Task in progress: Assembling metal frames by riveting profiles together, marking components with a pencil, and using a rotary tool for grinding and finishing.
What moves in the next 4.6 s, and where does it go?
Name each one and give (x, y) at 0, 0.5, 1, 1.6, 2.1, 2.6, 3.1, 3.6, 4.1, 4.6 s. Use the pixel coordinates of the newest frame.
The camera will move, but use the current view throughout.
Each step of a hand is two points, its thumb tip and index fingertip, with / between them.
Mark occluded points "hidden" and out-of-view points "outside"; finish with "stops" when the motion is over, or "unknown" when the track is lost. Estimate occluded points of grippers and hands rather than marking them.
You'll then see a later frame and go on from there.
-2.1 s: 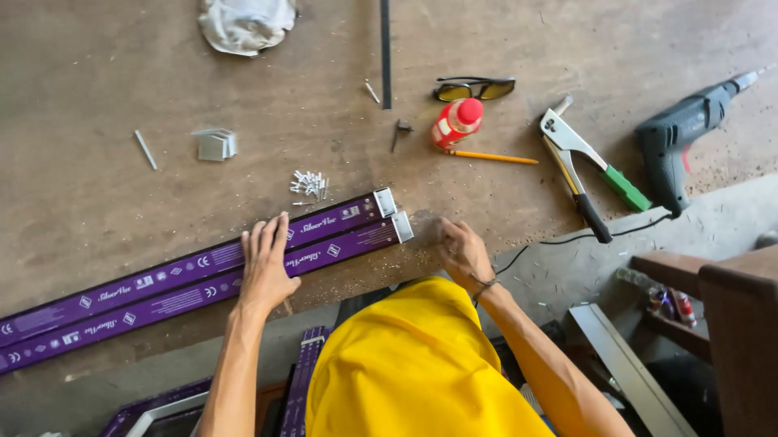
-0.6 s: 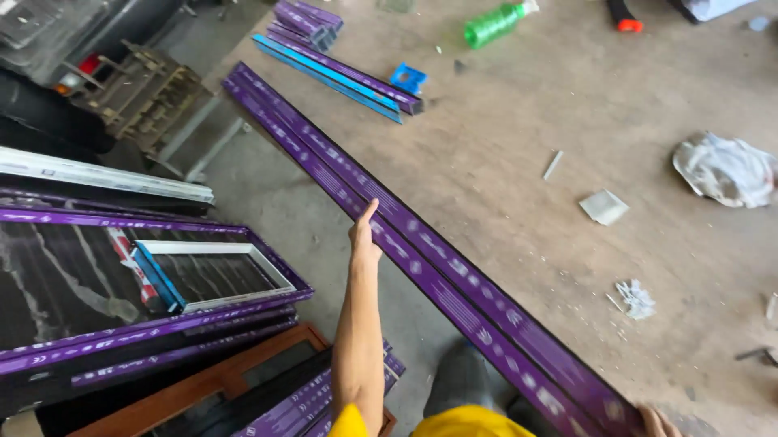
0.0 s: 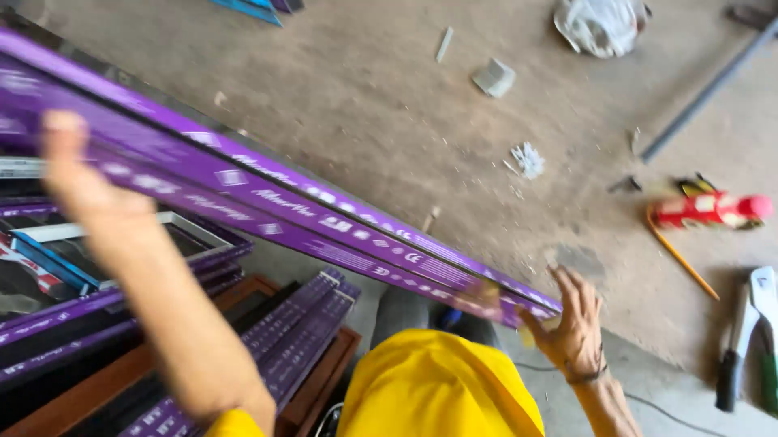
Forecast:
long purple metal profile: (231, 164) (300, 170) (485, 238) (344, 128) (342, 109) (372, 137) (433, 162) stops
long purple metal profile: (213, 204) (252, 213) (493, 370) (325, 98) (354, 67) (436, 114) (482, 124) (482, 124) (482, 124) (485, 188)
small metal angle bracket: hidden hidden hidden hidden hidden hidden hidden (486, 76) (613, 276) (631, 289)
left hand: (100, 115)/(95, 109) (283, 138)/(191, 92) (445, 285)/(469, 230) (284, 121)/(304, 110) (353, 174)/(409, 129) (367, 190)/(409, 136) (490, 157)/(495, 150) (495, 80)/(481, 55) (615, 285)/(625, 267) (573, 284)/(597, 275)
right hand: (519, 310)/(551, 271) (649, 309)/(715, 274) unknown

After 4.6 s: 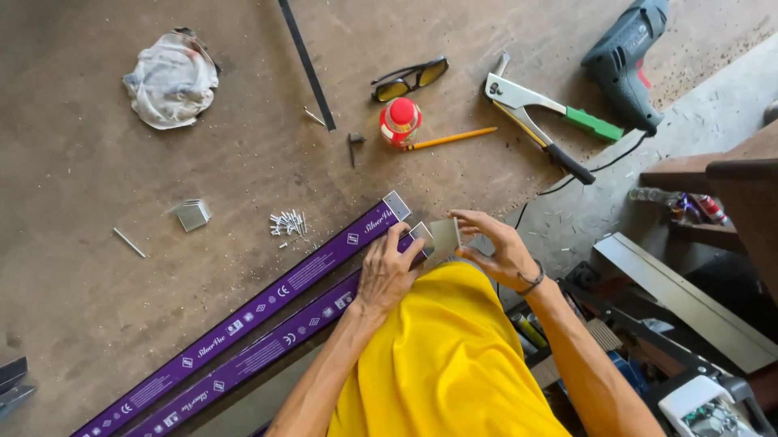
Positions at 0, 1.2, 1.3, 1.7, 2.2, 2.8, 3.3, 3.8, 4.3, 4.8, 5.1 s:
long purple metal profile: (270, 347) (305, 354) (305, 356) (302, 363) (298, 370) (297, 370) (293, 368) (290, 374) (303, 351) (291, 315) (288, 312)
small metal angle bracket: (444, 235) (439, 272) (439, 275) (440, 283) (441, 291) (440, 292) (438, 289) (437, 286) (422, 272) (402, 239) (402, 234)
yellow pencil: (450, 138) (450, 138) (450, 138) (450, 138) (450, 138) (450, 138) (450, 138) (450, 138) (462, 145) (497, 335) (466, 338)
left hand: (421, 262)/(421, 243) (433, 294)/(436, 268) (433, 297)/(435, 270) (432, 306)/(435, 275) (430, 310)/(437, 283) (430, 309)/(434, 287) (430, 317)/(430, 286) (429, 315)/(433, 285) (404, 321)/(416, 288) (378, 282)/(401, 263) (376, 276)/(399, 257)
right hand: (454, 252)/(450, 213) (455, 282)/(430, 251) (457, 284)/(429, 253) (457, 293)/(432, 259) (460, 299)/(433, 266) (459, 301)/(431, 267) (458, 310)/(435, 260) (468, 222)/(458, 196) (476, 152)/(484, 148) (464, 313)/(443, 297) (436, 316)/(419, 288)

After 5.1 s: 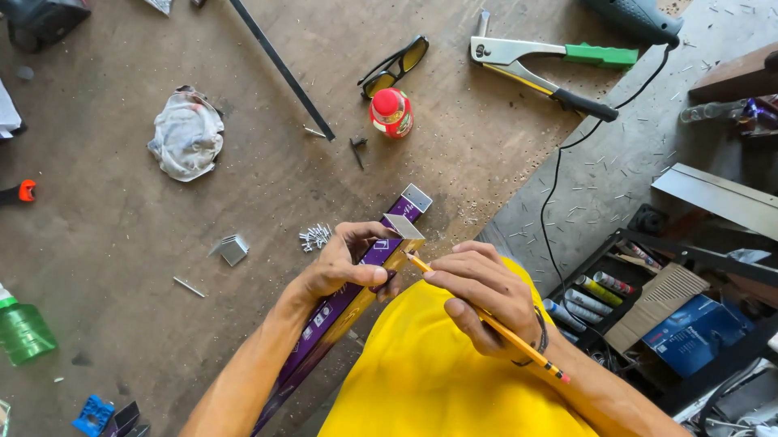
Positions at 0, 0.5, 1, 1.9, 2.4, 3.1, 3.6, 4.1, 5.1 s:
long purple metal profile: (322, 325) (321, 325) (322, 323) (323, 325) (324, 327) (326, 327) (332, 337) (337, 335) (312, 377)
small metal angle bracket: (404, 228) (400, 227) (401, 227) (399, 230) (400, 233) (400, 231) (412, 242) (415, 242) (493, 217)
yellow pencil: (489, 318) (480, 314) (479, 314) (485, 312) (485, 316) (497, 312) (491, 327) (507, 323) (543, 232)
left hand: (386, 275)/(409, 251) (384, 277)/(404, 248) (384, 280)/(397, 246) (380, 282)/(394, 251) (382, 284)/(394, 251) (383, 284)/(394, 253) (397, 292)/(410, 256) (401, 291)/(414, 256) (424, 248)/(422, 230)
right hand: (450, 302)/(429, 278) (445, 300)/(425, 278) (440, 298)/(418, 279) (450, 296)/(432, 277) (448, 300)/(429, 282) (468, 296)/(444, 275) (459, 312)/(440, 288) (477, 297)/(446, 289) (512, 210)/(517, 212)

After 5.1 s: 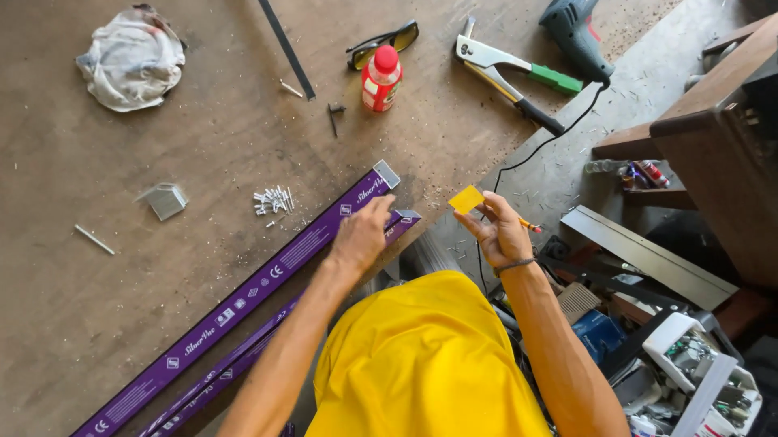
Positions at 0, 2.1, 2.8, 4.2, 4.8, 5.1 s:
long purple metal profile: (261, 345) (276, 304) stops
small metal angle bracket: (466, 200) (420, 227) stops
yellow pencil: (511, 216) (399, 131) stops
dark teal corded drill: (574, 30) (605, 172) (503, 249) (464, 250) (460, 245) (463, 239)
left hand: (396, 223)/(395, 206) (422, 229)/(430, 230) (428, 228)/(430, 232) (420, 233)/(432, 237) stops
right hand: (485, 194)/(486, 199) (619, 207)/(607, 140) (526, 285)/(497, 224) (490, 275)/(448, 224) (481, 271)/(450, 220) (482, 267)/(453, 217)

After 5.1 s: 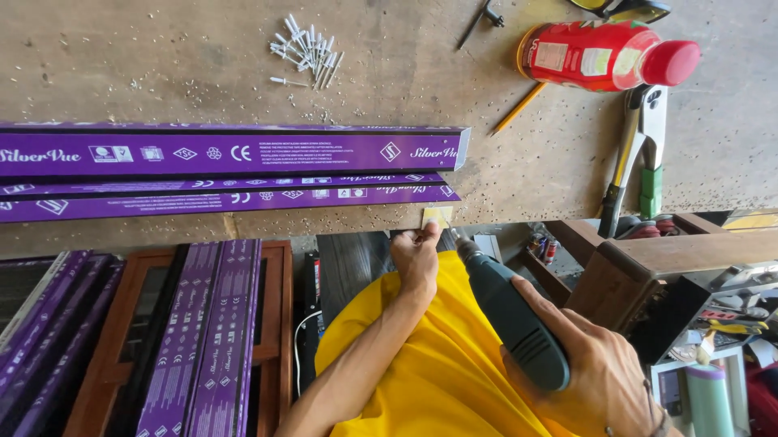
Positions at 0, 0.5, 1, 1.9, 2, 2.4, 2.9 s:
dark teal corded drill: (517, 319) (512, 325) (506, 331) (549, 349) (570, 348) (580, 351) (539, 343)
left hand: (434, 221)/(439, 235) (435, 222)/(439, 232) (434, 223)/(438, 231) (436, 222)/(440, 232) (436, 222)/(439, 230) (450, 229)/(448, 231) (436, 227)/(437, 222)
right hand: (508, 357)/(516, 278) (506, 363)/(515, 282) (505, 369)/(510, 286) (548, 389)/(549, 299) (562, 386)/(573, 299) (566, 388)/(583, 309) (527, 382)/(547, 306)

